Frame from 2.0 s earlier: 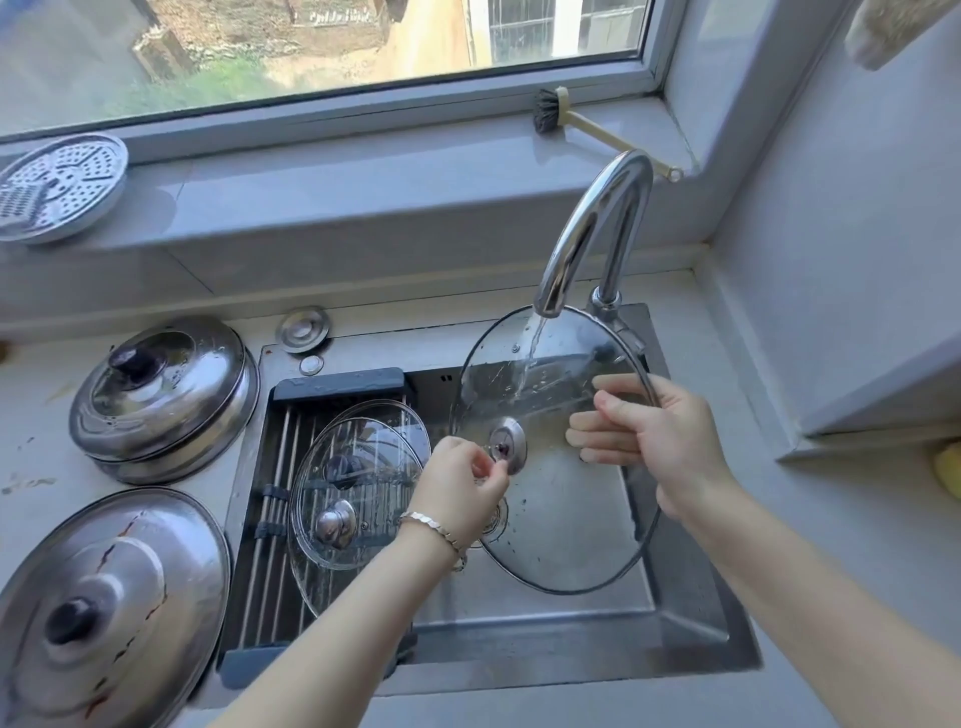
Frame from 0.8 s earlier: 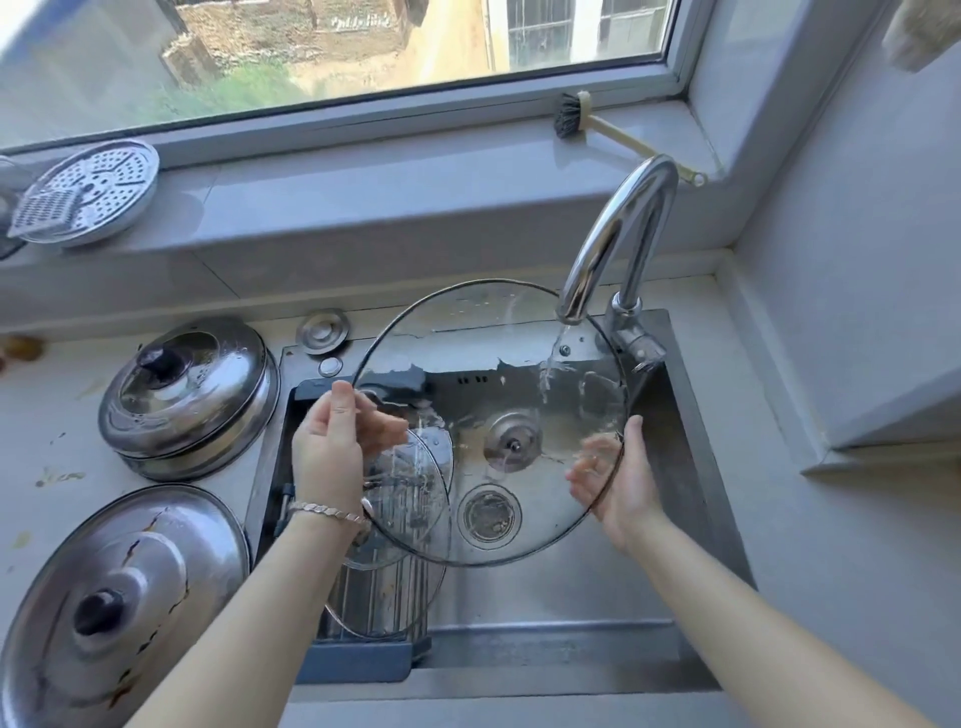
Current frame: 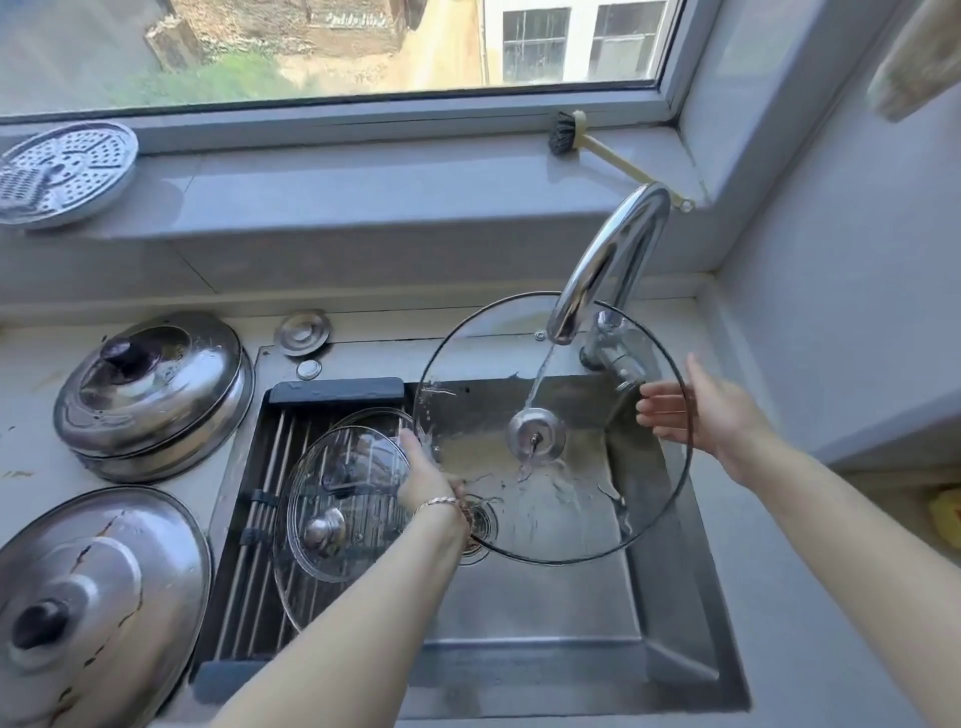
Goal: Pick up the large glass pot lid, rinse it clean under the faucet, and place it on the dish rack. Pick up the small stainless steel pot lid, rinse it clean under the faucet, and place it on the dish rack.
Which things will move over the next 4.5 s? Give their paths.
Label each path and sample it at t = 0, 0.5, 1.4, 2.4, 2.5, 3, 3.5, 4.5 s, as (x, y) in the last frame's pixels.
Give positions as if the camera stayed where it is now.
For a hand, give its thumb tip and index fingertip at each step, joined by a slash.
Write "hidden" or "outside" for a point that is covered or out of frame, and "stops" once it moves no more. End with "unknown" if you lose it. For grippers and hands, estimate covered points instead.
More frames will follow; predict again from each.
large glass pot lid: (553, 428) (425, 420) (292, 569) (286, 513) (275, 510) (329, 490) (295, 493) (345, 448)
domed steel lid with glass center and dark knob: (147, 386) (147, 386) (147, 386) (147, 386) (147, 386) (147, 386) (147, 386) (272, 453)
left hand: (409, 424)/(444, 462) (284, 374)/(317, 435) (215, 412)/(225, 498) (197, 562)/(210, 547) (191, 556)/(202, 544) (198, 548)/(203, 545) (184, 471)/(198, 462) (196, 393)/(194, 373)
right hand: (683, 355)/(636, 399) (614, 366)/(606, 375) (487, 523)/(507, 497) (364, 430)/(367, 448) (349, 433)/(352, 451) (392, 449)/(418, 466) (355, 416)/(376, 393) (285, 374)/(289, 394)

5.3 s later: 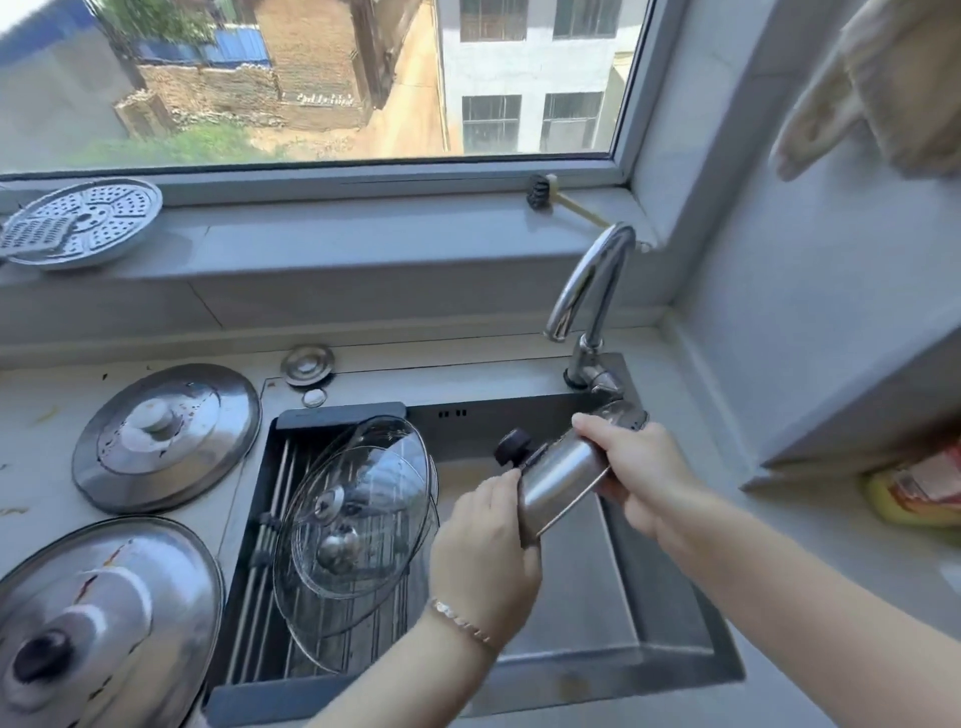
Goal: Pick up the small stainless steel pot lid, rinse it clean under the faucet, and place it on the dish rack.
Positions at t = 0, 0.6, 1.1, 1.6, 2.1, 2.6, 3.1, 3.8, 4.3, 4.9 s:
domed steel lid with glass center and dark knob: (568, 468) (508, 477) (509, 465) (515, 461) (519, 459) (505, 460) (511, 461) (524, 467) (538, 474) (537, 471)
left hand: (535, 535)/(530, 495) (437, 421)/(435, 460) (432, 420)/(440, 455) (434, 418)/(444, 450) (430, 418)/(451, 454) (420, 420)/(429, 456) (422, 420)/(428, 458) (431, 433)/(447, 471) (440, 439)/(464, 464) (446, 427)/(468, 474)
right hand: (566, 418)/(584, 430) (575, 366)/(580, 396) (602, 392)/(599, 407) (601, 391)/(602, 411) (463, 464)/(449, 422) (600, 386)/(600, 411) (589, 382)/(616, 381) (475, 469)/(485, 401) (443, 483)/(428, 429) (436, 434)/(443, 392)

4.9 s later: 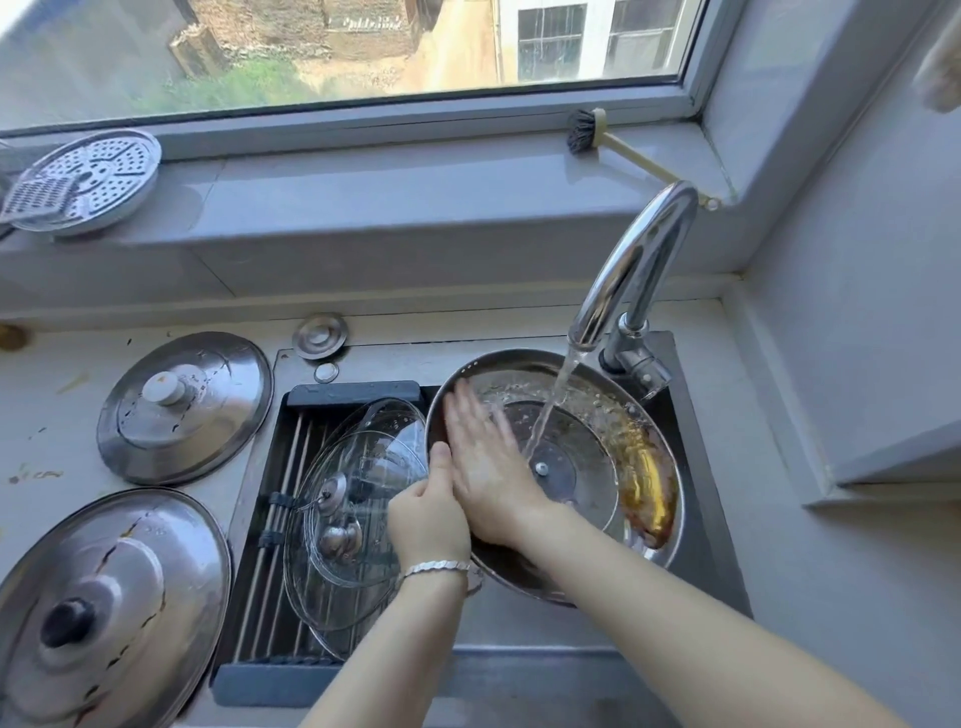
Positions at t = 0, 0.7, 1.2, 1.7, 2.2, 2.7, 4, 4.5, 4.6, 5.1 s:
domed steel lid with glass center and dark knob: (554, 476) (534, 486) (499, 409) (558, 474) (475, 404) (561, 504) (537, 486) (538, 507) (535, 504) (514, 459)
left hand: (441, 435)/(464, 490) (431, 443)/(429, 513) (456, 387)/(435, 450) (437, 428)/(436, 498) (368, 391)/(374, 464) (503, 463)/(500, 492) (465, 427)/(498, 493) (489, 434)/(491, 529) (486, 433)/(492, 522) (441, 400)/(477, 472)
right hand: (432, 440)/(446, 387) (487, 424)/(506, 370) (496, 507)/(489, 538) (463, 374)/(516, 346) (500, 559)/(460, 514) (574, 579)/(570, 563) (483, 403)/(540, 356) (526, 365)/(557, 369) (495, 387)/(541, 358) (497, 365)/(515, 339)

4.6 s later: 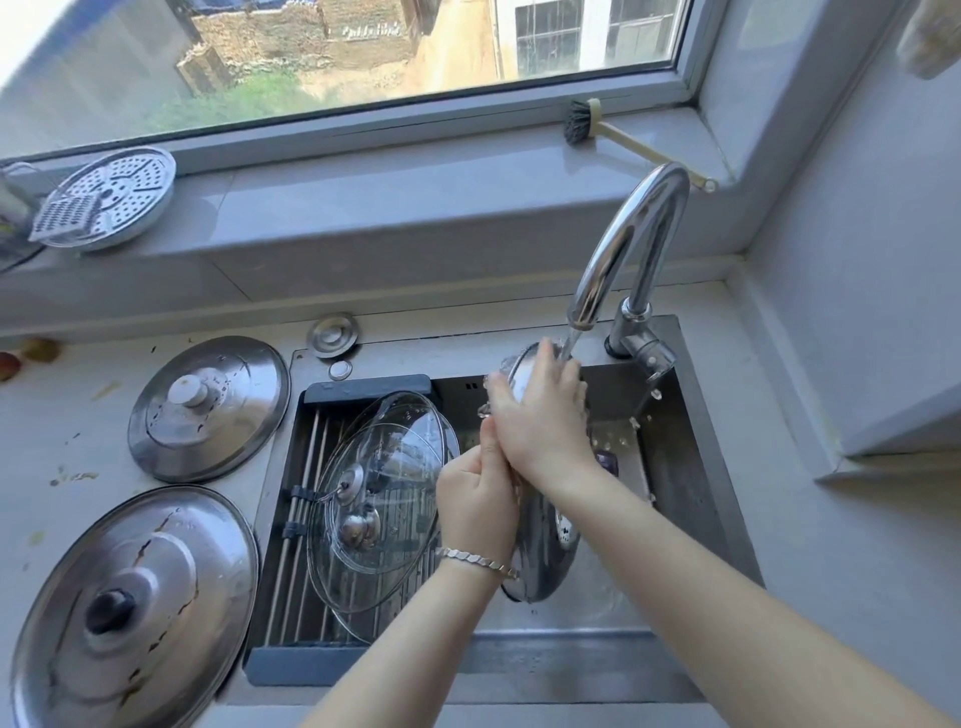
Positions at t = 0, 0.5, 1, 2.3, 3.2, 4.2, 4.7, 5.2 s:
domed steel lid with glass center and dark knob: (541, 477) (519, 436) (482, 436) (539, 478) (511, 466) (477, 449) (483, 458) (550, 474)
left hand: (492, 413)/(501, 494) (448, 384)/(484, 449) (372, 408)/(408, 417) (420, 407)/(472, 448) (405, 408)/(447, 459) (356, 406)/(396, 431) (383, 405)/(422, 465) (427, 431)/(468, 458)
right hand: (499, 371)/(544, 343) (500, 349)/(518, 325) (493, 426)/(538, 397) (574, 341)/(555, 372) (553, 378)/(547, 382) (509, 360)/(527, 393) (508, 407)/(549, 413) (634, 427)/(616, 451)

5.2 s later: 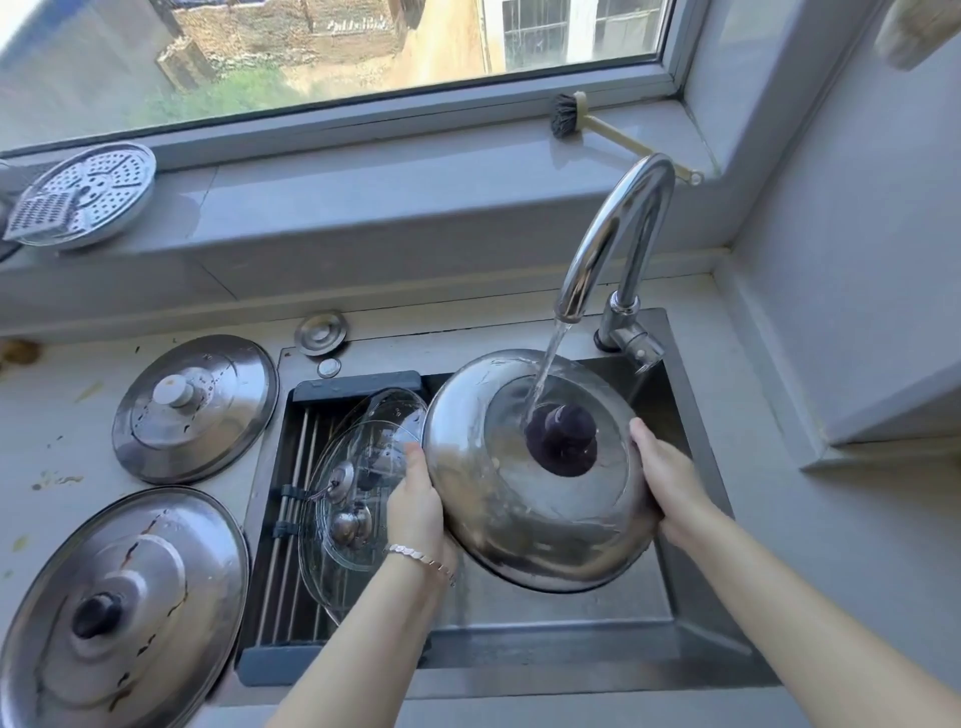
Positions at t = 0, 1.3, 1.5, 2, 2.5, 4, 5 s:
domed steel lid with glass center and dark knob: (541, 468) (552, 465) (565, 444) (549, 491) (511, 481) (502, 540) (341, 542)
left hand: (416, 427)/(459, 454) (462, 382)/(460, 377) (429, 399)/(473, 430) (430, 421)/(454, 462) (467, 443)/(442, 431) (300, 581)/(319, 581) (205, 584)/(216, 587)
right hand: (623, 420)/(606, 444) (652, 435)/(609, 448) (659, 350)/(628, 354) (626, 382)/(625, 403) (515, 454)/(517, 443) (497, 465)/(507, 464) (356, 495)/(381, 491)

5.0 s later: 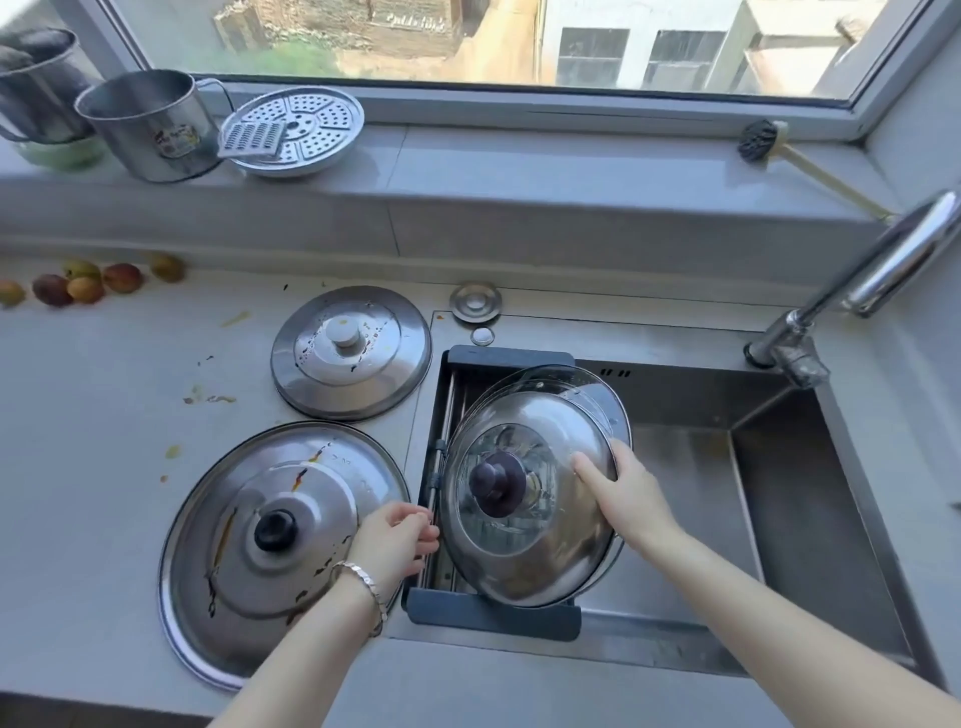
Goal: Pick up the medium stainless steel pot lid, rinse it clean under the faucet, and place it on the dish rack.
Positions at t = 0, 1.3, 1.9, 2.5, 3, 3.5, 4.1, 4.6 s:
wide steel lid with black knob: (282, 548) (303, 543) (554, 479) (692, 459) (693, 441) (714, 442) (717, 449) (701, 442)
chrome faucet handle: (806, 369) (806, 369) (806, 369) (806, 369) (816, 360) (814, 366) (886, 357) (886, 357)
left hand: (419, 514)/(433, 517) (249, 559)/(264, 549) (386, 417)/(431, 433) (611, 360)/(614, 405) (637, 348)/(663, 399) (651, 351)/(684, 399) (650, 358)/(686, 406) (639, 367)/(664, 415)
right hand: (575, 453)/(583, 455) (412, 520)/(422, 525) (696, 405)/(685, 403) (855, 406)/(836, 426) (804, 358)/(785, 383) (808, 391)/(795, 401) (755, 396)/(756, 361) (715, 442)/(692, 382)

